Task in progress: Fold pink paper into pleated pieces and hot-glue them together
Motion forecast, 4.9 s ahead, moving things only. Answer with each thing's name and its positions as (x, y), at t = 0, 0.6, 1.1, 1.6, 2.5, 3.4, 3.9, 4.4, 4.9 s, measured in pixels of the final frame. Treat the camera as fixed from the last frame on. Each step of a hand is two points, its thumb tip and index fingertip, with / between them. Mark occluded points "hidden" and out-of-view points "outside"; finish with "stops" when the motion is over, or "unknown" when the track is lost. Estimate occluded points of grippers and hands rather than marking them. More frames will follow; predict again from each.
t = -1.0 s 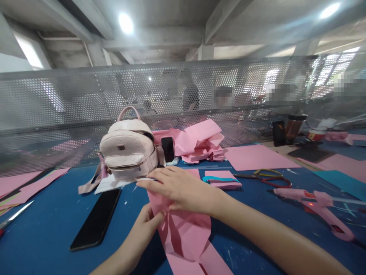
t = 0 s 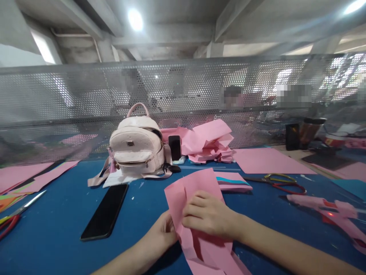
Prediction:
creased pink paper sheet: (200, 225) (204, 228) (210, 228) (210, 227) (209, 227) (210, 229) (213, 230) (209, 230) (214, 234)
left hand: (191, 238)/(191, 222) (195, 235)/(195, 226) (195, 232)/(191, 222) (194, 228)/(190, 234) (190, 238)/(191, 243) (190, 238)/(189, 246) (192, 231)/(190, 240) (198, 230)/(190, 253) (191, 225)/(194, 252)
right hand: (186, 218)/(186, 222) (182, 223)/(185, 227) (184, 216)/(188, 221) (186, 209)/(185, 213) (190, 210)/(186, 215) (186, 214)/(188, 219) (195, 213)/(188, 214) (191, 224)/(188, 219) (196, 226)/(171, 204)

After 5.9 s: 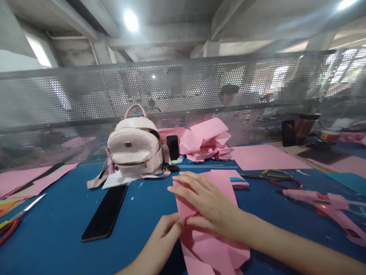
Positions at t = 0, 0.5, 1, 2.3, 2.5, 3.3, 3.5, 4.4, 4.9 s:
creased pink paper sheet: (209, 231) (208, 231) (206, 228) (203, 224) (202, 223) (205, 226) (205, 229) (208, 233) (211, 237)
left hand: (187, 215)/(194, 224) (186, 215)/(200, 217) (192, 222)/(198, 206) (193, 225)/(198, 213) (193, 225)/(197, 211) (190, 225)/(190, 239) (187, 225)/(186, 240) (192, 234)/(190, 244) (192, 235)/(193, 248)
right hand: (185, 218)/(170, 190) (185, 206)/(188, 209) (191, 199)/(198, 206) (190, 196)/(193, 202) (189, 197)/(191, 203) (192, 205)/(191, 211) (194, 205)/(191, 213) (190, 218)/(191, 223) (191, 228)/(191, 224)

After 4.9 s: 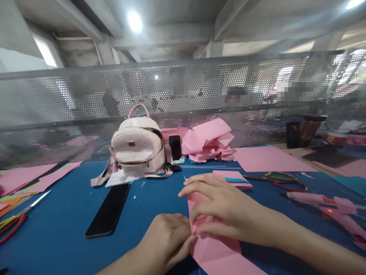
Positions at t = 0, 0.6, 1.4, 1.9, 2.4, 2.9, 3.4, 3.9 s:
creased pink paper sheet: (214, 237) (217, 240) (220, 244) (225, 237) (223, 242) (213, 232) (225, 233) (222, 229)
left hand: (196, 235)/(195, 247) (191, 234)/(199, 242) (193, 231)/(193, 251) (194, 227)/(199, 243) outside/(203, 232) (209, 269)/(197, 226) (202, 242)/(207, 221) (194, 228)/(197, 207)
right hand: (195, 228)/(195, 223) (191, 227)/(191, 223) (192, 219)/(192, 220) (196, 210)/(197, 211) (194, 220)/(194, 220) (193, 223)/(193, 221) (200, 201)/(201, 206) (205, 187)/(209, 191)

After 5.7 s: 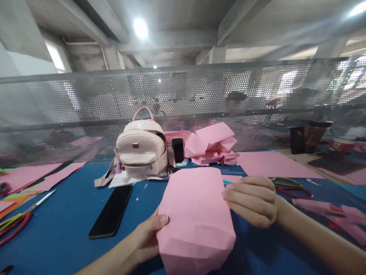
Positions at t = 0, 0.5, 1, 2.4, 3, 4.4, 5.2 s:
creased pink paper sheet: (196, 218) (197, 206) (197, 199) (193, 225) (205, 224) (201, 225) (196, 221)
left hand: (168, 221)/(185, 196) (166, 230)/(181, 204) (171, 222)/(184, 212) (177, 224)/(179, 187) (191, 239)/(188, 230) (193, 253)/(189, 238) (179, 249)/(180, 255)

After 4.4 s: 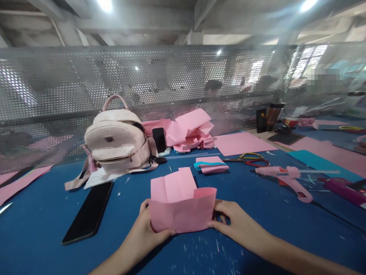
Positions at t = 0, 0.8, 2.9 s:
creased pink paper sheet: (182, 203) (177, 201) (188, 216)
left hand: (175, 229)/(171, 217) (162, 229)/(163, 234) unknown
right hand: (207, 222)/(207, 222) (205, 209)/(209, 212) (208, 204)/(207, 212)

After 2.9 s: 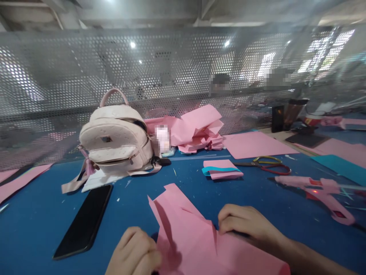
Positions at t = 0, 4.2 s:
creased pink paper sheet: (197, 241) (200, 253)
right hand: (224, 228)/(221, 236) (197, 217)/(199, 211)

